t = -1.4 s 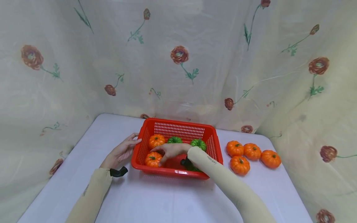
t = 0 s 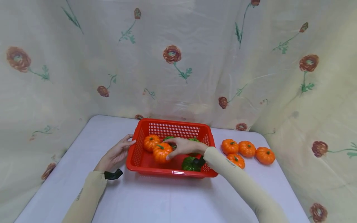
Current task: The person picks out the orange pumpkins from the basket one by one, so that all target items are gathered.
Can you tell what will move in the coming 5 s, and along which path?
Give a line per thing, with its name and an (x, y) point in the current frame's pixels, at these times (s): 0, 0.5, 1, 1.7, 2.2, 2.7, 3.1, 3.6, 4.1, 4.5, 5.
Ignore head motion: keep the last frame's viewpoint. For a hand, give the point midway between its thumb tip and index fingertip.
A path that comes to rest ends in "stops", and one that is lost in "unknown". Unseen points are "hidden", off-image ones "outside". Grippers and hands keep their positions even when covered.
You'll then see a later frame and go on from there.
small orange pumpkin: (163, 152) (179, 150) (211, 146) (251, 152) (259, 163) (255, 165) stops
right hand: (169, 148) (185, 145) (215, 142) (254, 149) (262, 160) (257, 161) unknown

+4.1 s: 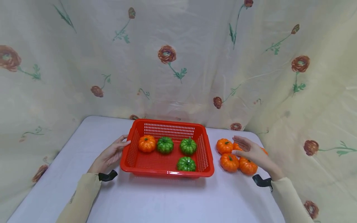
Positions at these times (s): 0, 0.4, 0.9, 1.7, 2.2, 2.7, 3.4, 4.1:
small orange pumpkin: (147, 144) (147, 144) (147, 144) (147, 144) (146, 144) (146, 145) (149, 138) (167, 138)
right hand: (234, 142) (210, 132) (178, 129) (155, 136) (152, 140) (152, 141) (156, 134) (174, 134)

